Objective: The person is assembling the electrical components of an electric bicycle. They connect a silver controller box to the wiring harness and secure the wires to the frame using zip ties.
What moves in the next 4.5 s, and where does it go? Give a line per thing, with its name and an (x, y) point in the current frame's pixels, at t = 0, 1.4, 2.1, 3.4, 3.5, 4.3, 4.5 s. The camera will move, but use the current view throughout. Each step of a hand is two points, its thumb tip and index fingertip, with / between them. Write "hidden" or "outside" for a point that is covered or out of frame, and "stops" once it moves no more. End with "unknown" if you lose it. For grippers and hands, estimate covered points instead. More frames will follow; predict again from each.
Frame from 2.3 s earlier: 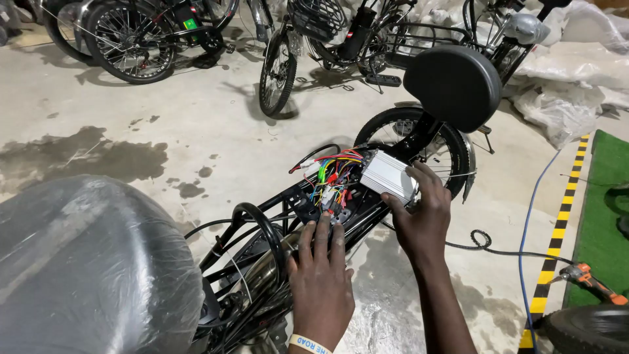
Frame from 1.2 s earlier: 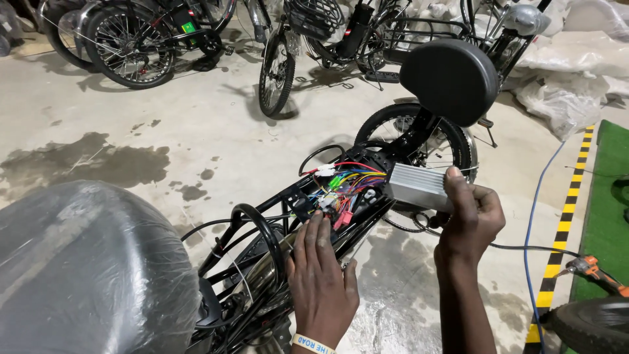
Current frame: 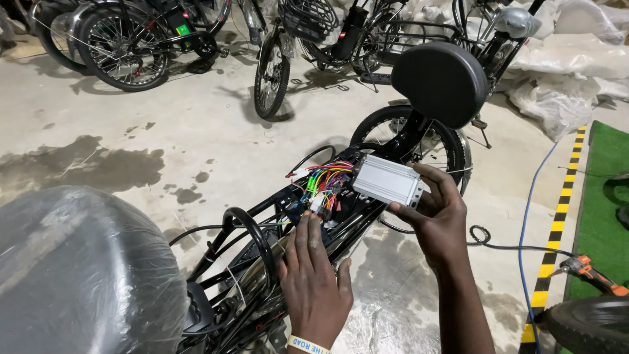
silver controller box: (387, 182) (403, 182) (432, 194) (393, 169) (383, 172) (388, 170) (390, 162)
multicolored wiring harness: (324, 187) (333, 188) (348, 193) (329, 186) (327, 184) (324, 188) (328, 190)
black cable with red leads and white connector: (305, 166) (305, 166) hidden hidden hidden (344, 129) (347, 136)
left hand: (347, 257)/(313, 216) (355, 250)/(309, 215) (371, 160)/(347, 170) (414, 119)/(399, 154) (416, 121)/(392, 158) (329, 152)/(343, 143) (326, 162)/(343, 151)
right hand: (390, 207)/(415, 169) (412, 215)/(431, 166) (451, 232)/(471, 180) (399, 190)/(415, 150) (387, 188)/(399, 151) (397, 183)/(431, 144) (395, 176)/(434, 156)

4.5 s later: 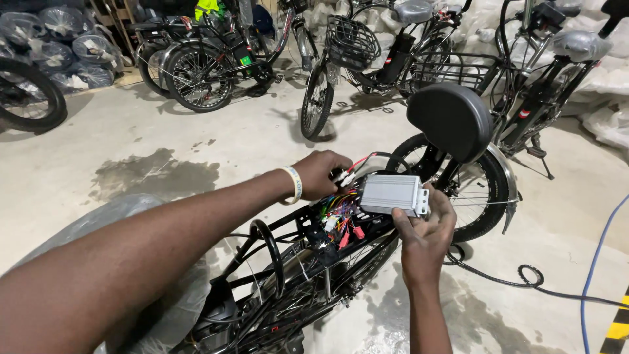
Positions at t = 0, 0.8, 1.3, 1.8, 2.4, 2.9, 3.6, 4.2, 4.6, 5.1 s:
silver controller box: (392, 195) (377, 193) (384, 194) (391, 197) (393, 196) (384, 198) (399, 199) (380, 199) (396, 200) (385, 202)
black cable with red leads and white connector: (354, 169) (348, 173) (349, 178) (356, 186) (355, 184) (352, 175) (379, 165) (358, 178) stops
left hand: (340, 189)/(356, 180) (349, 185)/(348, 187) (333, 192)/(332, 196) (341, 209)/(346, 208) (345, 202)/(350, 208) (336, 189)/(335, 189) (355, 173)/(360, 168) (318, 184)/(319, 172) (317, 228)/(320, 214) (330, 258)/(324, 227)
right hand: (393, 207)/(435, 192) (388, 199)/(409, 184) (402, 198)/(415, 185) (409, 201)/(419, 178) (398, 201)/(428, 190) (402, 203)/(415, 202) (420, 211)/(434, 204) (393, 209)/(411, 194) (417, 210)/(435, 196) (402, 214)/(408, 186)

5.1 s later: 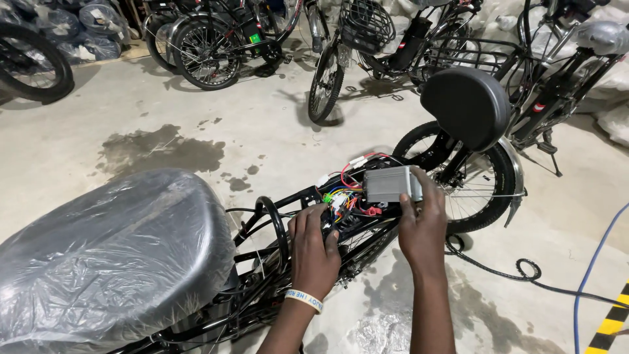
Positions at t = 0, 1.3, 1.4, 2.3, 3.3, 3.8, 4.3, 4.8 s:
silver controller box: (389, 184) (370, 181) (374, 185) (368, 193) (369, 194) (358, 186) (374, 191) (378, 179)
left hand: (331, 236)/(327, 206) (340, 234)/(318, 197) (340, 235)/(317, 196) (342, 238)/(314, 195) (341, 239)/(309, 196) (341, 239)/(311, 197) (342, 238)/(311, 198) (333, 217)/(325, 195)
right hand: (406, 196)/(414, 168) (383, 172)/(377, 156) (387, 181)/(382, 169) (387, 187)/(380, 184) (378, 189)/(385, 180) (367, 168)/(370, 157) (370, 181)/(382, 166) (387, 168)/(391, 160)

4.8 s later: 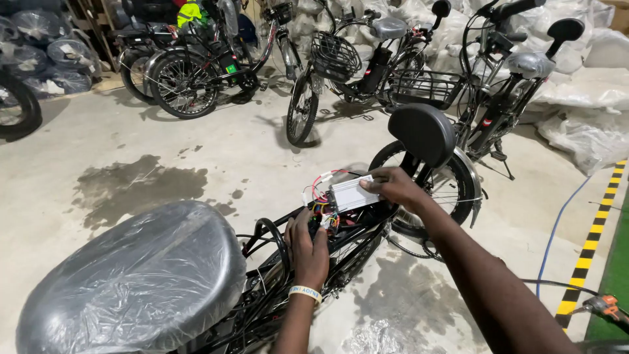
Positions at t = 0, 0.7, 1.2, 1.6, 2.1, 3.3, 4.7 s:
silver controller box: (355, 194) (339, 205) (342, 203) (342, 204) (341, 210) (342, 211) (343, 195)
left hand: (320, 229)/(312, 211) (308, 223)/(296, 206) (311, 222)/(300, 203) (311, 224)/(298, 206) (310, 226)/(300, 208) (312, 241)/(307, 215) (308, 203)/(306, 193)
right hand: (362, 184)/(364, 177) (350, 197)/(346, 188) (352, 223)/(339, 192) (344, 218)/(326, 190) (354, 220)/(332, 204) (351, 222)/(334, 199) (345, 201)/(336, 181)

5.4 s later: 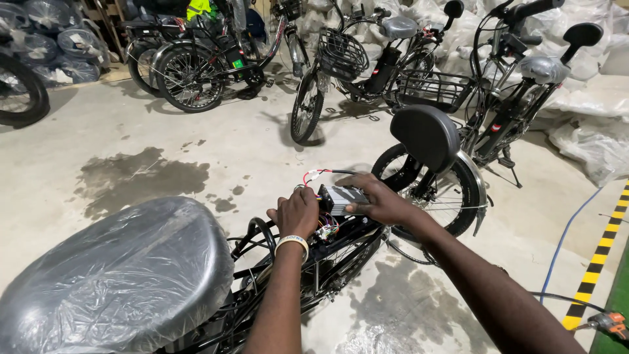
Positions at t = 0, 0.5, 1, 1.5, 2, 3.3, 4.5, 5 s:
silver controller box: (342, 200) (340, 199) (339, 200) (341, 200) (343, 199) (336, 213) (338, 209) (335, 201)
left hand: (302, 192)/(306, 196) (307, 161)/(317, 184) (295, 188)/(307, 192) (291, 196)/(294, 182) (305, 214)/(306, 204) (298, 218)/(301, 211) (309, 208)/(306, 204) (305, 211)/(311, 214)
right hand: (344, 208)/(336, 184) (343, 209)/(340, 185) (343, 210)/(342, 183) (344, 211)/(336, 187) (343, 214)/(337, 182) (353, 221)/(333, 206) (357, 215)/(342, 215) (355, 210)/(323, 211)

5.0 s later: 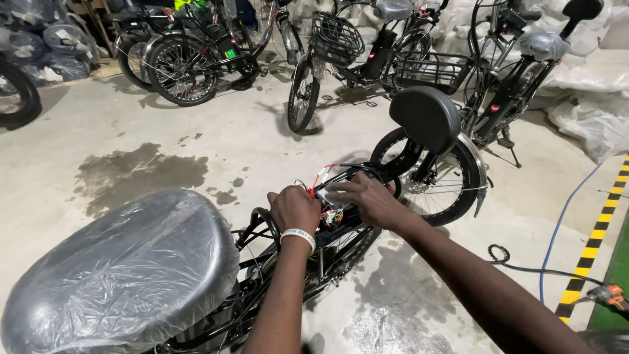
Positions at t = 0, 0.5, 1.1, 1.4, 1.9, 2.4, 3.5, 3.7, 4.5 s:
multicolored wiring harness: (327, 209) (318, 213) (313, 214) (317, 213) (323, 212) (318, 214) (331, 208) (330, 209) (334, 214)
black cable with red leads and white connector: (323, 172) (323, 172) (323, 172) (323, 172) (323, 172) (317, 167) (332, 184) (330, 205) (338, 208)
left hand: (307, 201)/(313, 204) (296, 191)/(301, 196) (308, 193)/(305, 191) (310, 197)/(308, 192) (314, 202)/(313, 200) (319, 188)/(313, 184) (316, 199)/(324, 197) (321, 199)/(324, 194) (322, 201)/(329, 202)
right hand: (357, 198)/(325, 200) (347, 196)/(343, 192) (339, 217)/(341, 216) (341, 208)/(339, 204) (340, 206)/(340, 200) (346, 218)/(345, 217) (341, 176)/(337, 173) (358, 192)/(353, 191) (358, 203)/(345, 194)

